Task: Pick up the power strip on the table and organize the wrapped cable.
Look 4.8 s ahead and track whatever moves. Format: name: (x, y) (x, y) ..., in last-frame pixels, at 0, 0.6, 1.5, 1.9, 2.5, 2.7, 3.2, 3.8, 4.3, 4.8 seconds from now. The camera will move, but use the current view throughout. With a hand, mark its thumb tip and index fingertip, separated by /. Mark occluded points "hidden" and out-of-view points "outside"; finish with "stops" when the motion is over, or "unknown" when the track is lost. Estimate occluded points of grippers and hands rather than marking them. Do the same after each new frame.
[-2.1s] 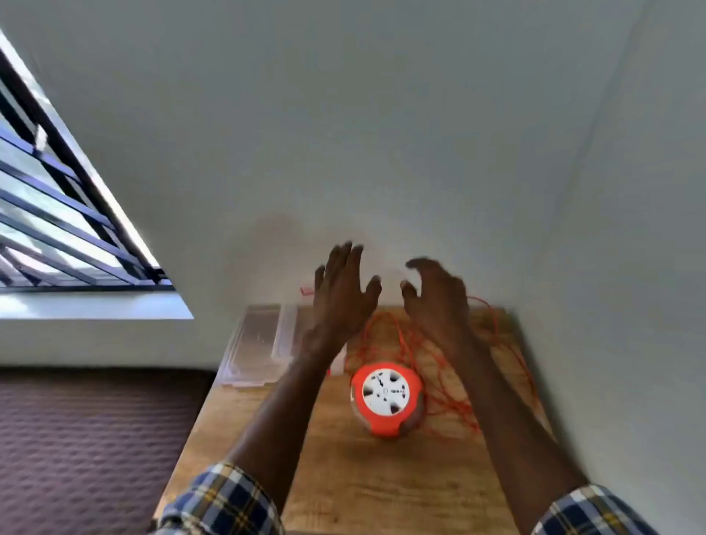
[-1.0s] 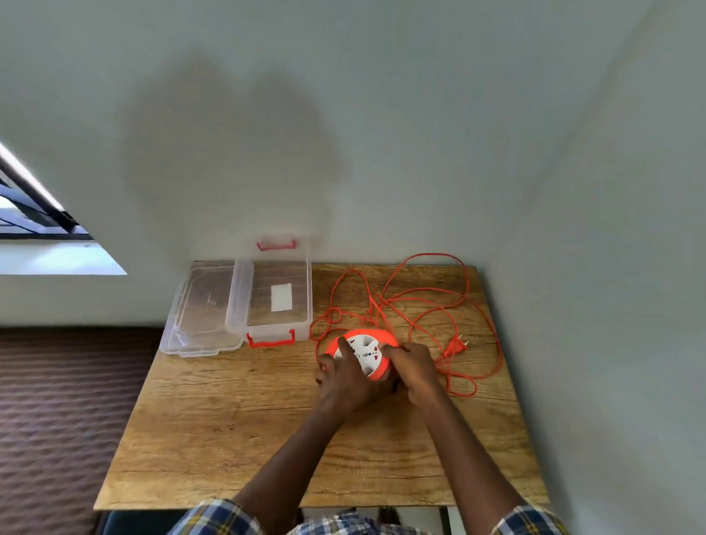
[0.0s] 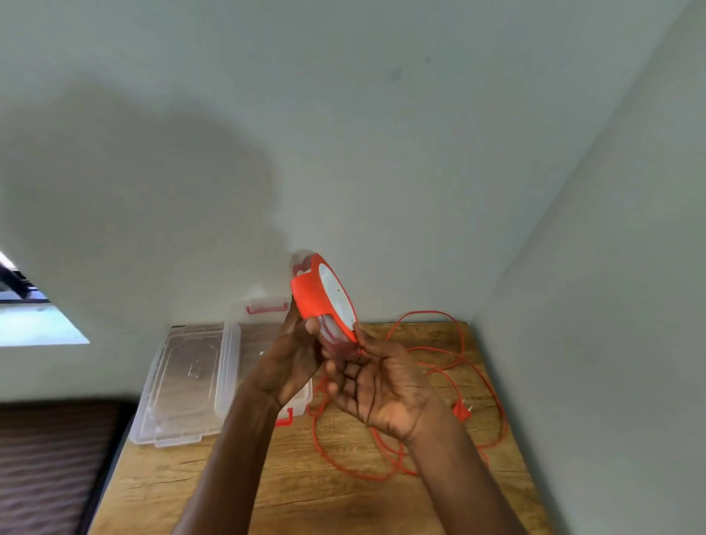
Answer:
orange and white extension reel with cord: (324, 302) (346, 250) (367, 305) (380, 306) (368, 316) (374, 317) (371, 321) (381, 324) stops
left hand: (328, 322)/(324, 292) (305, 222)/(357, 225) (318, 251)/(370, 263) (332, 248)/(375, 261) (329, 257)/(373, 279) (341, 258)/(380, 279) (339, 258)/(378, 280) (353, 261)/(389, 288) (342, 258)/(381, 284) (348, 256)/(386, 284)
right hand: (347, 332)/(320, 350) (360, 269)/(364, 235) (374, 316)/(351, 277) (364, 301)/(383, 262) (379, 326)/(354, 302) (360, 318)/(373, 277) (395, 325)/(364, 303) (389, 308)/(383, 291) (393, 332)/(365, 312) (375, 335)/(369, 300)

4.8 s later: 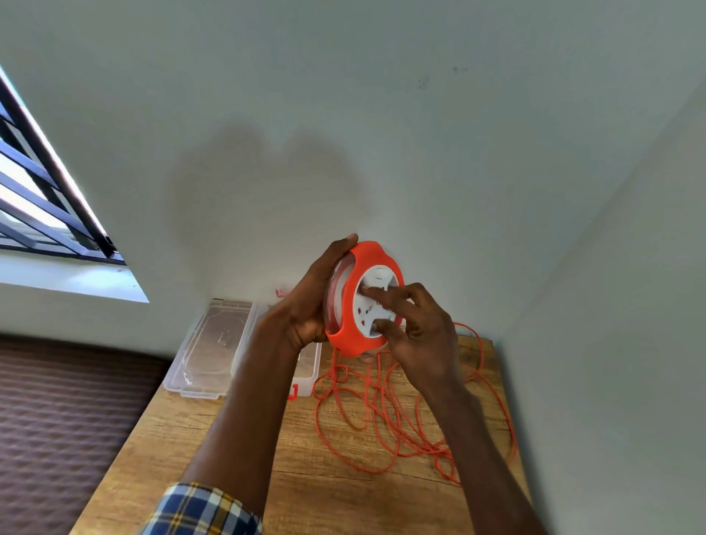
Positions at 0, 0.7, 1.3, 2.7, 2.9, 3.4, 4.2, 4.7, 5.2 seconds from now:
orange and white extension reel with cord: (365, 298) (361, 300) (367, 299) (365, 294) (369, 295) (386, 293) (385, 295) (382, 299) (379, 292)
left hand: (354, 242)/(389, 274) (353, 243)/(388, 273) (361, 241)/(393, 273) (355, 237)/(390, 266) (360, 238)/(394, 266) (382, 237)/(414, 267) (394, 245)/(414, 278) (386, 243)/(411, 274) (370, 235)/(406, 266)
right hand: (372, 321)/(368, 285) (384, 322)/(369, 290) (393, 324)/(370, 299) (365, 321)/(380, 273) (375, 319)/(382, 277) (402, 283)/(408, 289) (402, 285)/(402, 287) (399, 292)/(410, 275) (399, 304)/(399, 276)

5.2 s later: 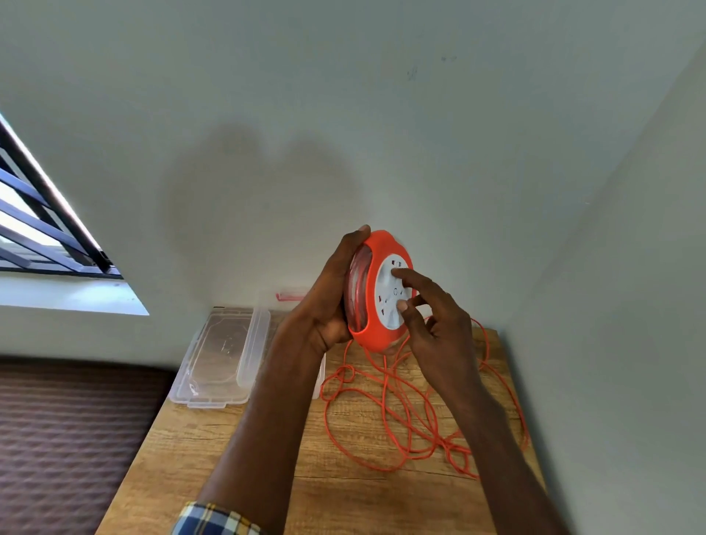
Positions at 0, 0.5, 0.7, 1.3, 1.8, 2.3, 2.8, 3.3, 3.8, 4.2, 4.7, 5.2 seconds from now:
orange and white extension reel with cord: (381, 290) (374, 297) (380, 298) (376, 291) (374, 292) (382, 307) (389, 293) (389, 294) (377, 299) (386, 296) stops
left hand: (368, 233)/(406, 262) (366, 241)/(401, 273) (375, 242)/(404, 269) (369, 234)/(403, 263) (360, 239)/(396, 262) (370, 248)/(404, 277) (361, 240)/(410, 259) (363, 252)/(400, 255) (349, 250)/(394, 262) (358, 250)/(401, 263) stops
right hand: (401, 301)/(400, 272) (385, 326)/(381, 285) (383, 322)/(392, 277) (390, 313)/(394, 282) (383, 323)/(389, 273) (400, 329)/(383, 299) (387, 298)/(409, 262) (382, 289)/(412, 269) (392, 321)/(377, 284) (390, 292)/(409, 272) (394, 322)/(385, 286) (393, 311)/(394, 280)

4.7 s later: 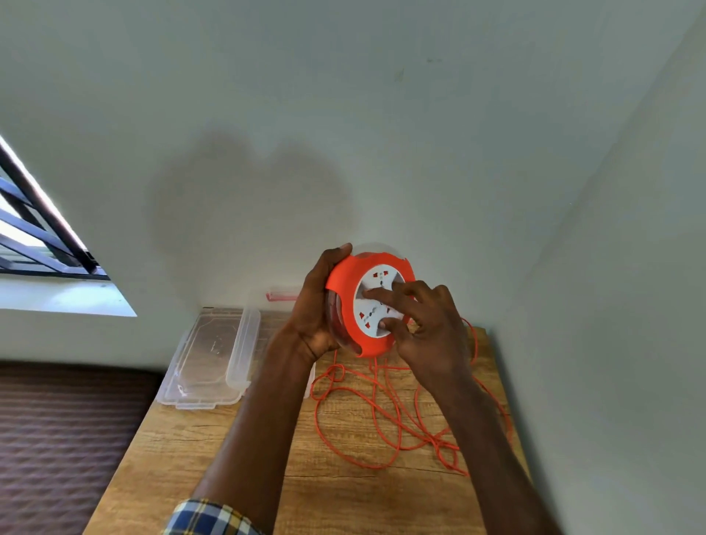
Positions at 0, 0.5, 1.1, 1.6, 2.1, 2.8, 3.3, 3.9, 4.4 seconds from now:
right hand: (383, 319)/(374, 284) (382, 308)/(383, 278) (372, 296)/(398, 271) (389, 324)/(360, 297) (364, 304)/(387, 279) (384, 329)/(360, 299) (380, 300)/(391, 275) (364, 300)/(393, 272) (383, 322)/(363, 296)

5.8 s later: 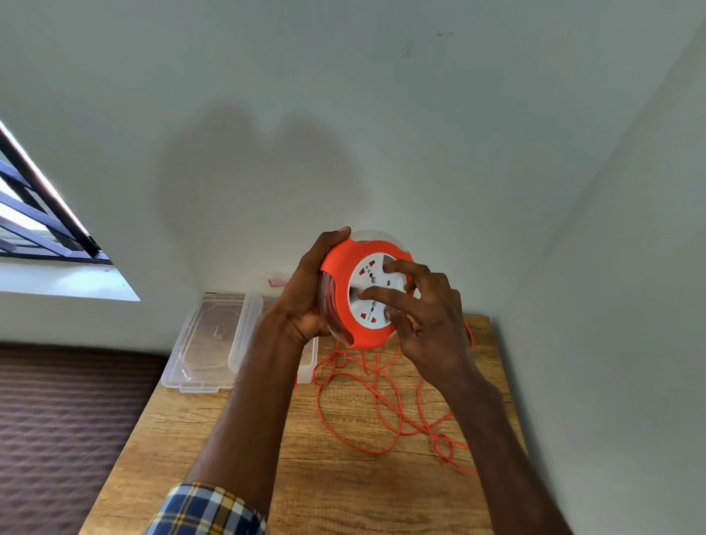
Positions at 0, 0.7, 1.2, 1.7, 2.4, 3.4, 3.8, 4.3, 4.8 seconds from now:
orange and white extension reel with cord: (367, 291) (378, 300) (365, 294) (375, 298) (366, 293) (367, 291) (375, 291) (366, 289) (375, 289)
left hand: (347, 234)/(387, 258) (369, 241)/(397, 271) (348, 238)/(388, 262) (364, 241)/(396, 267) (351, 234)/(386, 260) (354, 233)/(385, 259) (357, 234)/(392, 256) (347, 233)/(384, 255) (361, 231)/(398, 254)
right hand: (393, 312)/(365, 286) (369, 289)/(399, 280) (387, 315)/(367, 281) (366, 285)/(395, 271) (376, 314)/(366, 273) (365, 313)/(375, 268) (377, 280)/(398, 272) (373, 310)/(366, 267) (375, 283)/(400, 265)

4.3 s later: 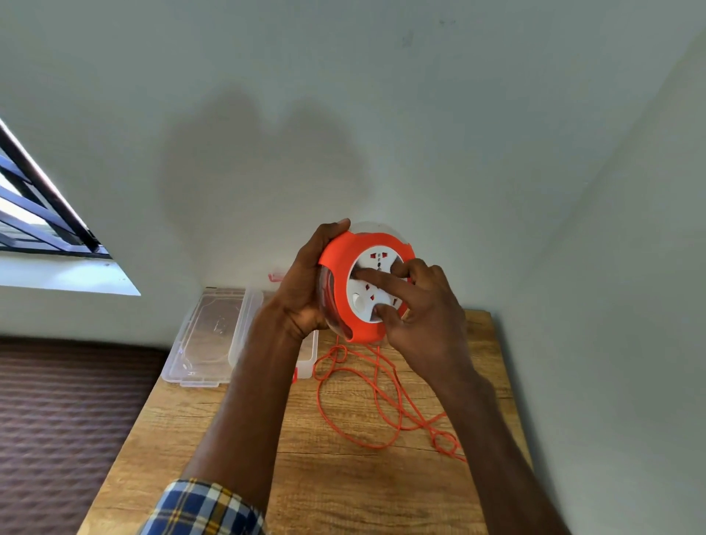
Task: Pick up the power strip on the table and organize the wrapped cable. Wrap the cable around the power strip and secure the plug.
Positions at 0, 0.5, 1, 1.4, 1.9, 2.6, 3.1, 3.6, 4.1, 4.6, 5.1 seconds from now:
orange and white extension reel with cord: (366, 285) (375, 285) (364, 283) (368, 286) (360, 281) (365, 288) (330, 244) (288, 268) (293, 264) (318, 271) (333, 262)
left hand: (347, 228)/(384, 250) (360, 226)/(398, 250) (344, 226)/(384, 250) (351, 227)/(386, 251) (338, 224)/(378, 246) (351, 228)/(384, 254) (289, 216)/(352, 213) (252, 269)/(299, 243) (257, 260)/(306, 239) (281, 261)/(332, 246) (300, 247)/(352, 236)
right hand: (373, 306)/(366, 263) (375, 280)/(400, 261) (383, 306)/(366, 272) (367, 280)/(390, 261) (387, 305)/(361, 276) (359, 276)/(387, 264) (401, 298)/(394, 281) (396, 297)/(394, 303) (432, 312)/(427, 303) (421, 276)/(379, 281) (404, 288)/(405, 296)

